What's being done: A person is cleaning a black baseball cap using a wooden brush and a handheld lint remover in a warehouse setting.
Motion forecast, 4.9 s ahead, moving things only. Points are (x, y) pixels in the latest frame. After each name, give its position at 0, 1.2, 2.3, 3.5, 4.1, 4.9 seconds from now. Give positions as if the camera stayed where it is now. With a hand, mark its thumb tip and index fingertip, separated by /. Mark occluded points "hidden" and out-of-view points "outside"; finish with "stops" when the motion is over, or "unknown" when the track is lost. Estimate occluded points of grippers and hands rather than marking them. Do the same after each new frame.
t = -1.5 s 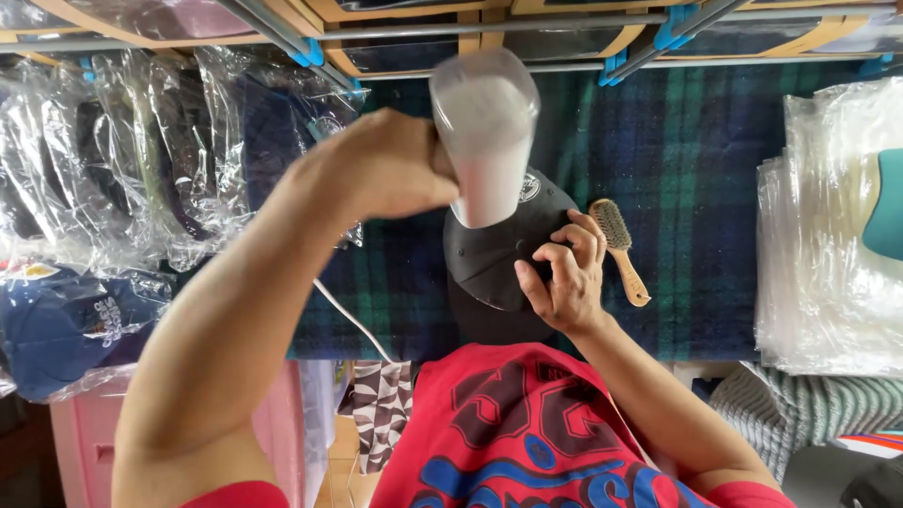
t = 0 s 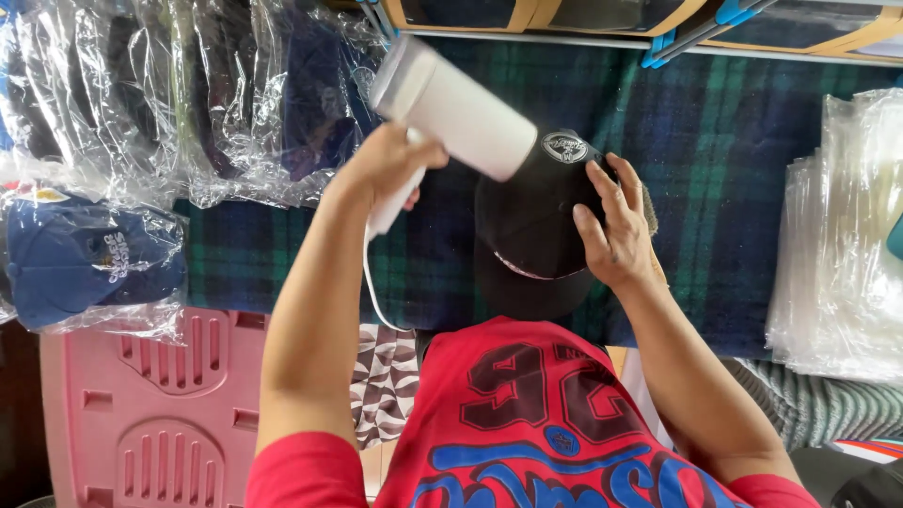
white handheld steamer / lint remover: (454, 110) (544, 247) (418, 138) (472, 245) (419, 230) (441, 266)
left hand: (444, 158)/(429, 160) (527, 297)/(498, 268) (448, 191)/(449, 161) (490, 281)/(460, 239) (449, 261)/(449, 267) (463, 292)/(443, 284)
right hand: (580, 209)/(593, 165) (548, 157)/(551, 127) (619, 150)/(589, 153) (545, 118)/(546, 92) stops

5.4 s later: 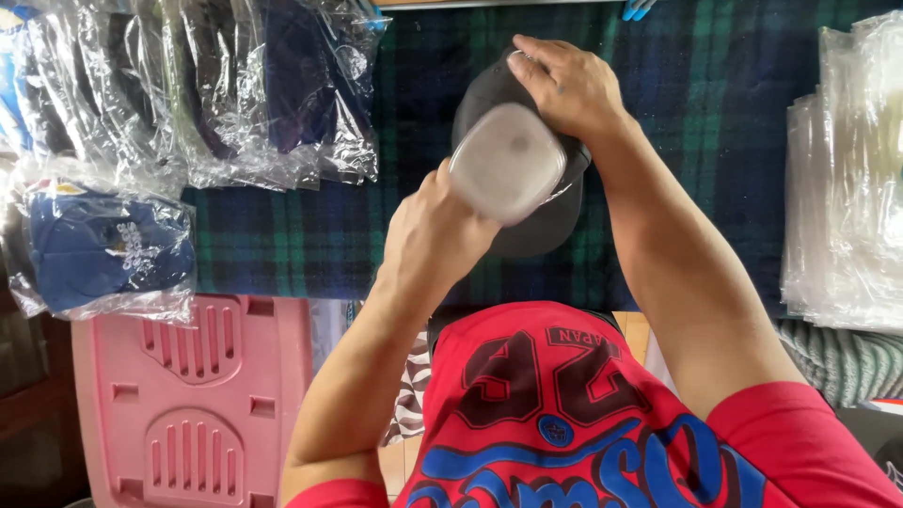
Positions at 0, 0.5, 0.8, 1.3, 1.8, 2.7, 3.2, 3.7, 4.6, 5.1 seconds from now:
white handheld steamer / lint remover: (508, 164) (442, 233) (392, 142) (438, 221) (629, 220) (619, 162) (627, 233) (611, 156) (624, 182) (607, 152)
left hand: (491, 213)/(464, 175) (451, 253)/(443, 245) (402, 177)/(402, 189) (475, 259)/(463, 246) (538, 59)/(535, 39) (535, 47)/(535, 50) stops
right hand: (516, 58)/(516, 38) (514, 54)/(515, 34) (511, 59)/(512, 41) (478, 300)/(478, 246) (611, 266)/(610, 275) (603, 221)/(621, 230) (593, 265)/(624, 227) (639, 235)/(671, 202) (611, 231)/(640, 212) (603, 215)/(630, 190)

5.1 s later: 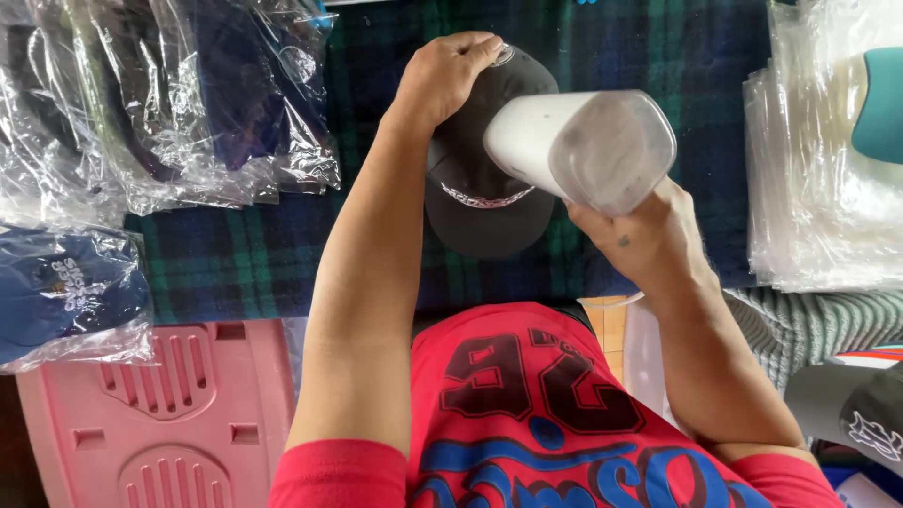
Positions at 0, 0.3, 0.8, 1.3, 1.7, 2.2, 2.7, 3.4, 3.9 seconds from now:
white handheld steamer / lint remover: (580, 147) (604, 228) (623, 116) (532, 154) (396, 234) (472, 189) (512, 271) (402, 232) (467, 262)
left hand: (498, 38)/(497, 38) (498, 39)/(497, 39) (497, 39)/(494, 35) (542, 266)/(511, 190) (437, 278)/(429, 258) (463, 251)/(430, 195) (469, 270)/(467, 271) (378, 230)/(374, 219) (430, 262)/(424, 263)
right hand: (581, 211)/(606, 184) (589, 206)/(613, 181) (608, 174)/(626, 154) (510, 236)/(525, 213) (519, 149)/(505, 122) (486, 60)/(474, 42) stops

